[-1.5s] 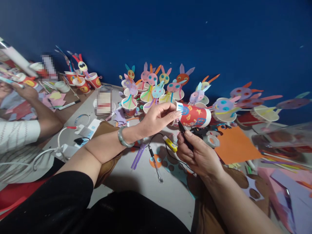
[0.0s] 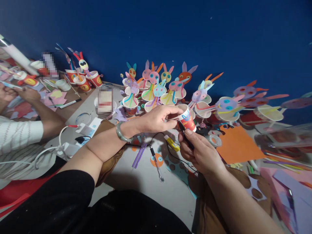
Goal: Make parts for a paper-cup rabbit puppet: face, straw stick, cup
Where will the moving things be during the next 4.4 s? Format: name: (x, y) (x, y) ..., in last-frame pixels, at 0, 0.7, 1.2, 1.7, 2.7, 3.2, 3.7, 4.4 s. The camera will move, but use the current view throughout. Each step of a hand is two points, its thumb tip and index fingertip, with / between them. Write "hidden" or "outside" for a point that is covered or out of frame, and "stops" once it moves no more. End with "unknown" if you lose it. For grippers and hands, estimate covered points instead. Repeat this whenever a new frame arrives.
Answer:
red printed paper cup: (187, 120) (182, 121) (183, 121) (183, 121) (182, 123) (177, 128) stops
black craft knife: (184, 134) hidden hidden hidden (216, 130) (198, 129) (196, 132) (195, 131)
left hand: (178, 122)/(182, 124) (175, 122)/(180, 127) (175, 123)/(184, 125) (174, 123)/(181, 129) (181, 119)/(180, 119) (183, 120)/(187, 113) stops
right hand: (185, 126)/(180, 139) (181, 130)/(180, 141) (181, 130)/(179, 140) (183, 127)/(180, 140) (192, 127)/(199, 133) (176, 132)/(184, 128) (175, 132)/(185, 129) (172, 132)/(187, 133)

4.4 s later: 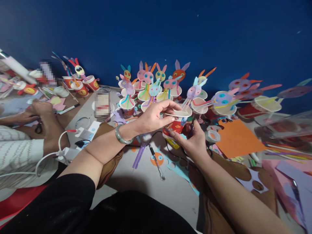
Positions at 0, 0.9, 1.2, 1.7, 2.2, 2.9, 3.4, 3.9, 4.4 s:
left hand: (173, 119)/(179, 111) (176, 112)/(179, 114) (176, 119)/(173, 122) (179, 120)/(175, 124) (178, 110)/(176, 117) (175, 112)/(173, 118) (173, 116)/(173, 118) (175, 118)/(171, 120) (171, 118)/(171, 121)

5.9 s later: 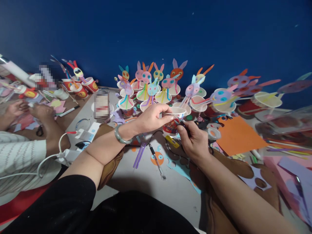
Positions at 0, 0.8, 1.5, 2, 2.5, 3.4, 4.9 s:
black craft knife: (180, 124) (182, 123) (182, 123) (182, 123) (181, 124) (198, 118) (193, 125)
right hand: (177, 126)/(181, 132) (179, 125)/(182, 134) (179, 125)/(182, 133) (179, 125)/(184, 135) (179, 125)/(185, 136) (192, 122)/(193, 131) (170, 130)/(184, 125)

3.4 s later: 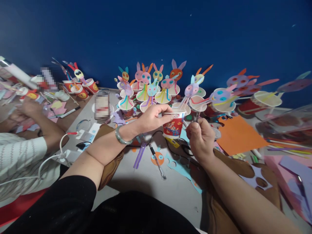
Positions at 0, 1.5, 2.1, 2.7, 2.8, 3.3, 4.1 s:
red printed paper cup: (173, 125) (175, 123) (176, 120) (185, 115) (186, 115) (187, 116) (181, 114)
black craft knife: (197, 118) (193, 125) (194, 125) (202, 124) (204, 124) (204, 126) (198, 128)
left hand: (175, 116)/(171, 119) (173, 119)/(170, 121) (172, 120)/(176, 110) (174, 118)/(173, 107) (175, 120)/(174, 112) (185, 132)/(177, 109) (175, 115)/(180, 101)
right hand: (191, 122)/(193, 131) (169, 130)/(184, 125) (170, 129)/(188, 128) (181, 122)/(195, 124) (181, 122)/(197, 124) (174, 128)/(192, 122) (179, 128)/(192, 133)

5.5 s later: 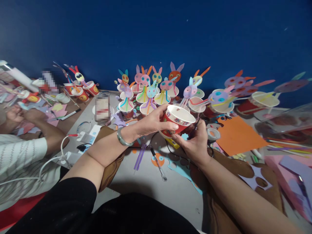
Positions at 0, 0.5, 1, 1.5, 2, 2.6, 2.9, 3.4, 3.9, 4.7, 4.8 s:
red printed paper cup: (178, 120) (180, 120) (178, 120) (178, 120) (178, 122) (177, 122) (176, 119) (177, 113) (175, 111) (171, 112) (171, 112)
black craft knife: (196, 125) (196, 126) (196, 127) (197, 126) (196, 124) (197, 123) (201, 124) (186, 124) (184, 124) stops
left hand: (181, 128)/(179, 113) (183, 134)/(183, 111) (181, 132)/(178, 112) (182, 128)/(181, 107) (178, 109)/(176, 116) (175, 118)/(173, 120) (173, 114)/(172, 116) (175, 115)/(175, 117) (179, 119)/(174, 123) stops

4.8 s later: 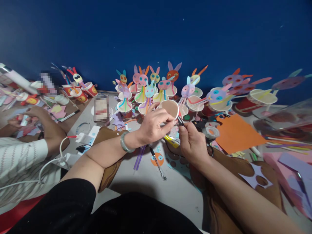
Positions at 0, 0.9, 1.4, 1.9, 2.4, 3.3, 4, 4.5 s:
red printed paper cup: (169, 112) (168, 114) (171, 114) (175, 113) (177, 115) (175, 118) stops
right hand: (179, 126)/(180, 133) (180, 125)/(181, 130) (179, 124)/(182, 125) (181, 124)/(181, 127) (183, 124)/(183, 127) (182, 123)/(182, 128) (182, 124)/(182, 129) (182, 124)/(181, 127)

